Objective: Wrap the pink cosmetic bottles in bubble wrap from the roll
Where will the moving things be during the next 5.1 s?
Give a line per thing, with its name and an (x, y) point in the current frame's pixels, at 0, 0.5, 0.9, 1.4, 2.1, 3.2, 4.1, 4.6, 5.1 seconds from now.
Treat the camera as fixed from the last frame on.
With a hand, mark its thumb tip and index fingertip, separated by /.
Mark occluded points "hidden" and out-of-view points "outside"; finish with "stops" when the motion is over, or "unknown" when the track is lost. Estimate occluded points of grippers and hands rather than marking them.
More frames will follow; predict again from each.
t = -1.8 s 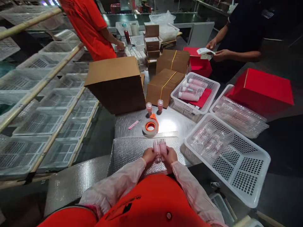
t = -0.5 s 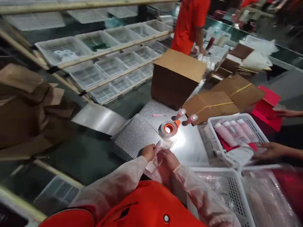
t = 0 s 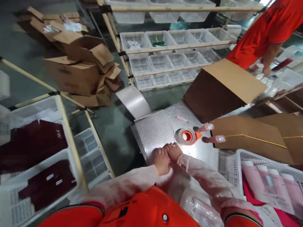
pair of pink cosmetic bottles: (168, 163) (167, 167) (165, 164) (162, 155) (163, 151) (156, 137) (162, 159) (160, 157) (160, 157)
pink utility knife: (182, 119) (182, 119) (182, 119) (182, 119) (182, 119) (182, 119) (182, 117) (163, 129) (130, 150)
long bubble wrap sheet: (154, 134) (151, 136) (152, 136) (150, 132) (151, 131) (148, 124) (150, 124) (149, 128) (151, 132)
left hand: (168, 161)/(166, 150) (165, 168)/(164, 155) (166, 170)/(163, 155) unknown
right hand: (168, 154)/(165, 149) (166, 160)/(162, 154) (164, 156)/(163, 155) (164, 155)/(161, 149) (164, 152)/(162, 146) (158, 136)/(153, 129) (165, 142)/(164, 141) (165, 142)/(168, 132) (165, 142)/(168, 134)

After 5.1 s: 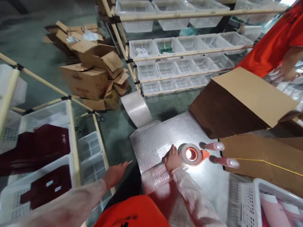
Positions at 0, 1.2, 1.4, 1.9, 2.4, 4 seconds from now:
pair of pink cosmetic bottles: (159, 175) (159, 175) (158, 174) (160, 181) (164, 187) (165, 164)
orange tape dispenser: (191, 154) (191, 154) (191, 154) (191, 154) (191, 154) (143, 188)
pink utility knife: (127, 164) (152, 138) stops
long bubble wrap sheet: (151, 145) (150, 139) stops
left hand: (125, 166)/(131, 164) (158, 169)/(160, 163) (148, 153)/(151, 152) (145, 153)/(148, 153) (169, 174)/(171, 173) (143, 200)/(151, 181)
right hand: (166, 158)/(170, 148) (163, 176)/(161, 159) (164, 175)/(162, 161) (167, 184)/(167, 168) (170, 195)/(169, 175) (165, 181)/(175, 166)

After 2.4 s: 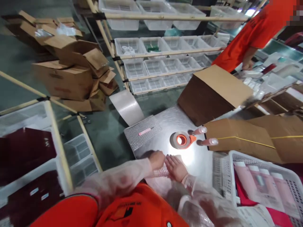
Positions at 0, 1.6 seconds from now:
pair of pink cosmetic bottles: (161, 170) (160, 151)
orange tape dispenser: (181, 140) (142, 173)
left hand: (164, 158)/(166, 157) (143, 181)/(149, 166)
right hand: (167, 177)/(164, 161) (161, 166)/(169, 152)

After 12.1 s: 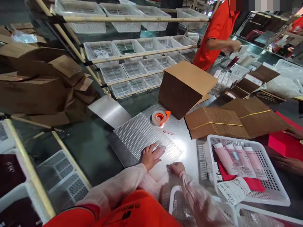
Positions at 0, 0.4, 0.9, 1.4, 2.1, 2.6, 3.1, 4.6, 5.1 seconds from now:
pink bottle with clear cap: (156, 148) (155, 149) (152, 150) (151, 155) (155, 154) (150, 145) (149, 142) (146, 149) (146, 150)
pink bottle with clear cap: (160, 152) (158, 153) (154, 154) (154, 158) (158, 157) (153, 148) (151, 145) (148, 152) (148, 154)
pink utility knife: (169, 132) (169, 132) (169, 132) (169, 132) (169, 132) (169, 132) (169, 132) (169, 132) (157, 130)
long bubble wrap sheet: (143, 139) (138, 135) (136, 133) (137, 132) (136, 134) (133, 130) (133, 130) (129, 132) (129, 130)
left hand: (158, 158)/(160, 148) (153, 150)/(156, 144) unknown
right hand: (169, 165)/(172, 169) (161, 153)/(162, 155) (156, 147)/(156, 151) (155, 148)/(150, 145) (154, 149)/(151, 148) unknown

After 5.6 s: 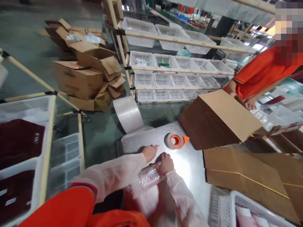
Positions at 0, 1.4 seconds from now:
pink utility knife: (155, 147) (137, 145)
left hand: (155, 149)/(156, 148) (145, 160)/(148, 154)
right hand: (157, 164)/(160, 154) (155, 163)/(154, 155)

